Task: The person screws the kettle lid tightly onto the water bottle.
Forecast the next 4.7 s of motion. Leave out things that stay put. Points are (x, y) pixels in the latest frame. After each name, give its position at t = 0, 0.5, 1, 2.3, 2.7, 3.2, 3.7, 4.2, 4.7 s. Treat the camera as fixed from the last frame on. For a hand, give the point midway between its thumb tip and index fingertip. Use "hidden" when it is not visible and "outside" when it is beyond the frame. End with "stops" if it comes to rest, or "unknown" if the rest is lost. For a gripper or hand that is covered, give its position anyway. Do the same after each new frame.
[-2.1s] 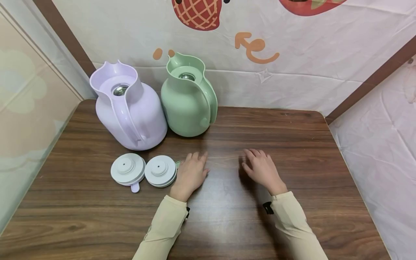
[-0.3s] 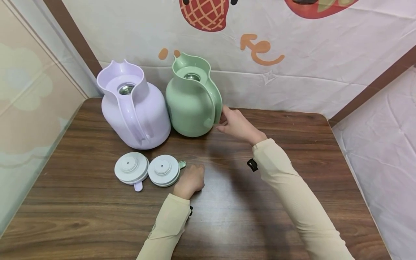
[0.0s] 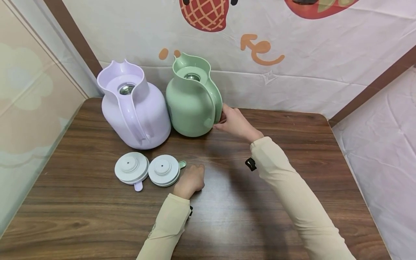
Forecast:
green thermos kettle: (192, 101) (192, 102) (193, 101) (207, 106) (215, 108) (229, 112) (241, 115) (254, 117) (257, 119)
right hand: (205, 120) (204, 121) (204, 121) (216, 127) (225, 130) (235, 137) (246, 141) (254, 145) (256, 146)

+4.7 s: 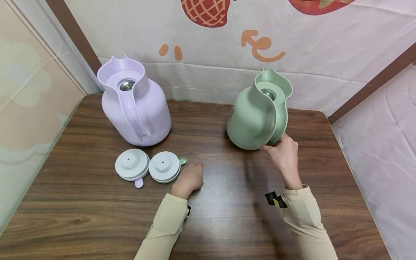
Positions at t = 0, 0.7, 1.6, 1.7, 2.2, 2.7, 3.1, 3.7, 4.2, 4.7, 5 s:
green and white kettle lid: (164, 167) (164, 167) (164, 167) (164, 167) (165, 167) (165, 166) (166, 166) (168, 164) (174, 157) (181, 149) (182, 144)
left hand: (191, 175) (191, 171) (176, 160) (174, 161) (165, 162) (163, 162) (164, 161) (167, 160) (172, 153) (174, 149) (174, 144)

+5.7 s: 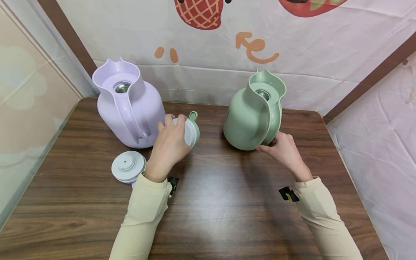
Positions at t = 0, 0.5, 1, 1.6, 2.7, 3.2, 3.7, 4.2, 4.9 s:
green and white kettle lid: (186, 133) (195, 122) (202, 115) (218, 105) (239, 90) (252, 82) (273, 76) (281, 69) (280, 77)
left hand: (177, 133) (183, 122) (189, 116) (205, 106) (226, 91) (237, 80) (256, 72) (264, 68) (265, 76)

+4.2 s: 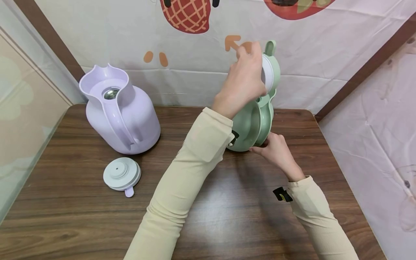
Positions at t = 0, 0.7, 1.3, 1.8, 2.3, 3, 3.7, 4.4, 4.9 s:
green and white kettle lid: (267, 73) (267, 80) (267, 81) (265, 83) (265, 84) (263, 85) stops
left hand: (251, 72) (252, 79) (253, 79) (252, 81) (252, 79) (254, 80) (251, 81) (253, 62) (248, 65)

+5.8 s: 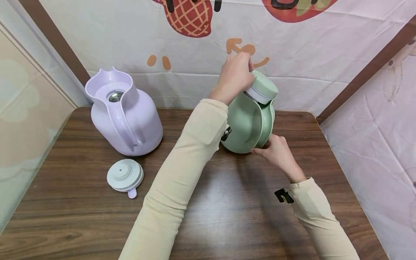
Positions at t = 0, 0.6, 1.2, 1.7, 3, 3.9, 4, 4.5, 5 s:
left hand: (240, 73) (238, 77) (237, 78) (237, 81) (236, 83) (230, 82) (229, 80) (242, 86) (242, 84)

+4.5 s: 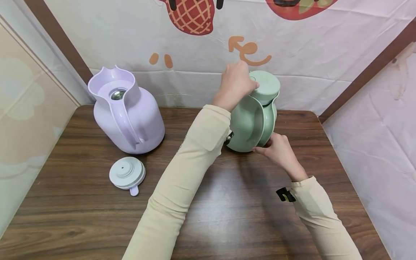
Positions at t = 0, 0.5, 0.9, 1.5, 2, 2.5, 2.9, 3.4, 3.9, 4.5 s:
left hand: (244, 83) (244, 81) (238, 79) (253, 85) (253, 86) (248, 87) (254, 85) (254, 86) (251, 85) (249, 85)

